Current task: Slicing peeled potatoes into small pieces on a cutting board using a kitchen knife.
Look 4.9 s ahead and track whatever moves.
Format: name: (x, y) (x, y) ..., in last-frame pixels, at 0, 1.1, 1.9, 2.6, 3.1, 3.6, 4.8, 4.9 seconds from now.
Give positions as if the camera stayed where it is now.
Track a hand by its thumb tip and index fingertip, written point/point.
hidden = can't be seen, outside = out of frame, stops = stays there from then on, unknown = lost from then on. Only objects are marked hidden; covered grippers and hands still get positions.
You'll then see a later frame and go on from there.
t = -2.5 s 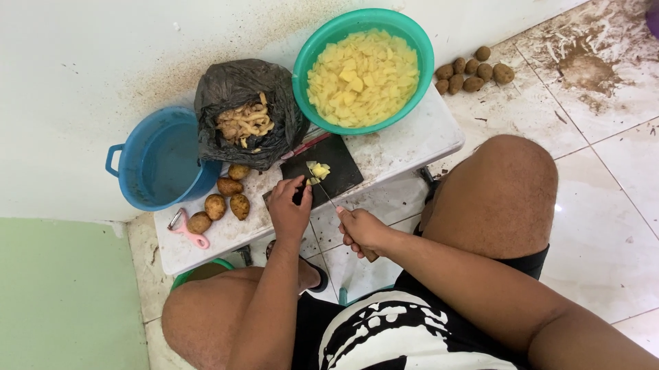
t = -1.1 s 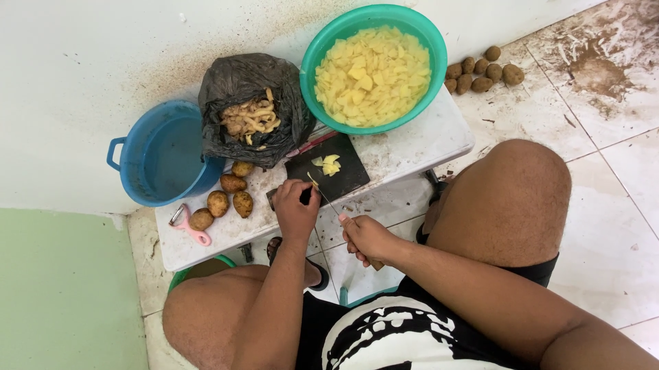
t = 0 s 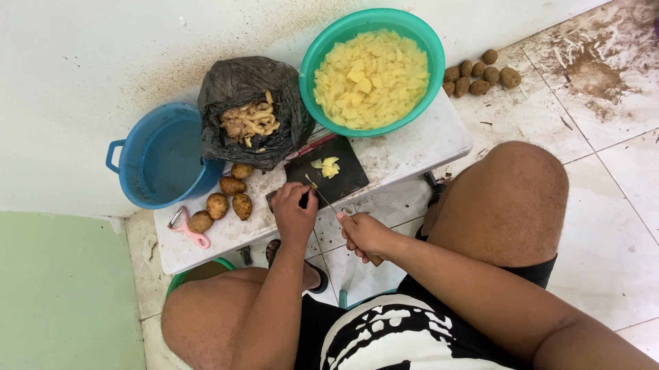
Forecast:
kitchen knife with wooden handle: (338, 215) (338, 218) (338, 218) (338, 216) (344, 217) (363, 174) (408, 62) (416, 57)
small peeled potato piece: (313, 185) (312, 187) (311, 187) (312, 185) (310, 180) (321, 172) hidden hidden
left hand: (310, 190)/(311, 189) (310, 190)/(311, 190) (310, 191)/(312, 192) (310, 191)/(311, 190) (305, 184)/(306, 182) (321, 197)/(322, 176) (339, 143)/(339, 141) (340, 128)/(340, 124)
right hand: (344, 214)/(347, 239) (344, 216)/(348, 243) (344, 216)/(347, 242) (343, 213)/(347, 238) (349, 215)/(354, 239) (368, 182)/(378, 172) (413, 76)/(408, 98) (418, 71)/(411, 92)

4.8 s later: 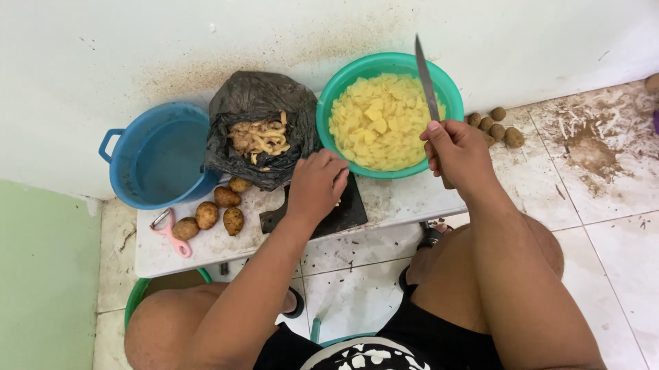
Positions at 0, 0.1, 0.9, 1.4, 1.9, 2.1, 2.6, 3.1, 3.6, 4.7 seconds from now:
kitchen knife with wooden handle: (432, 108) (441, 104) (431, 107) (425, 112) (386, 159) (358, 222) (341, 227) (331, 244) (327, 241) (321, 244)
peeled potato chunk: hidden hidden hidden (364, 126) (326, 138) (298, 208) (297, 215) (306, 212) (304, 210) (301, 213)
left hand: (346, 170)/(347, 168) (350, 154)/(350, 150) (355, 142)/(353, 135) (360, 131)/(356, 126) (324, 141)/(321, 138) (296, 212)/(292, 208) (297, 218)/(295, 216) (306, 213)/(305, 209) (302, 215)/(303, 206) (297, 215)/(299, 207)
right hand: (434, 122)/(425, 142) (440, 119)/(429, 137) (432, 121)/(421, 139) (424, 128)/(417, 149) (389, 171)/(397, 193) (364, 222)/(374, 246) (347, 228)/(351, 251) (339, 250)/(331, 272) (334, 246)/(329, 269) (327, 250)/(324, 272)

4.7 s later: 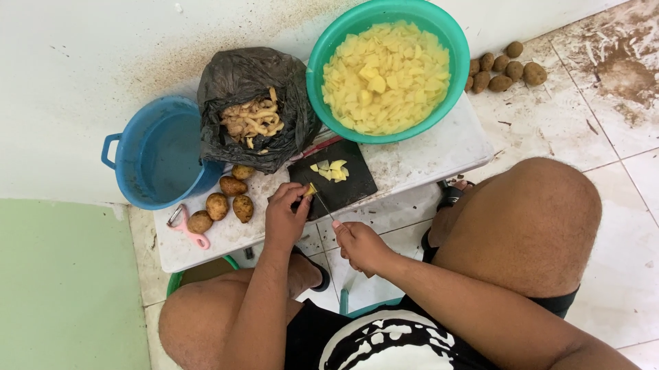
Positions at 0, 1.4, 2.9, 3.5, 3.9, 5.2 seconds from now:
kitchen knife with wooden handle: (334, 220) (335, 222) (350, 200) (339, 218) (337, 218) (359, 208)
peeled potato chunk: (310, 191) (311, 188) (311, 189) (312, 190) (312, 189) (322, 179)
left hand: (307, 194)/(307, 185) (307, 194)/(306, 186) (309, 194)/(309, 187) (309, 195)/(309, 188) (307, 192)/(310, 186) (318, 188)/(319, 179)
right hand: (341, 225)/(341, 247) (343, 227)/(342, 251) (356, 201)/(349, 225) (347, 224)/(343, 244) (342, 225)/(341, 244) (361, 212)/(364, 232)

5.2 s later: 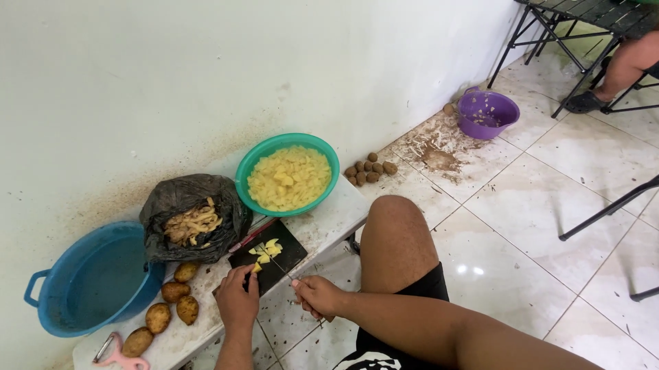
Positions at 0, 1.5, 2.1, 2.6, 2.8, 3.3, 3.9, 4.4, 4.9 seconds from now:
kitchen knife with wooden handle: (292, 280) (284, 280) (286, 285) (280, 294) (281, 295) (279, 293) (284, 292) stops
right hand: (295, 283)/(302, 301) (286, 283)/(298, 299) (293, 286)/(295, 310) (287, 293)/(290, 317) (287, 295)/(290, 317) (284, 292)/(289, 314) (292, 294)/(296, 317) (293, 291)/(299, 314) (292, 297)/(297, 319)

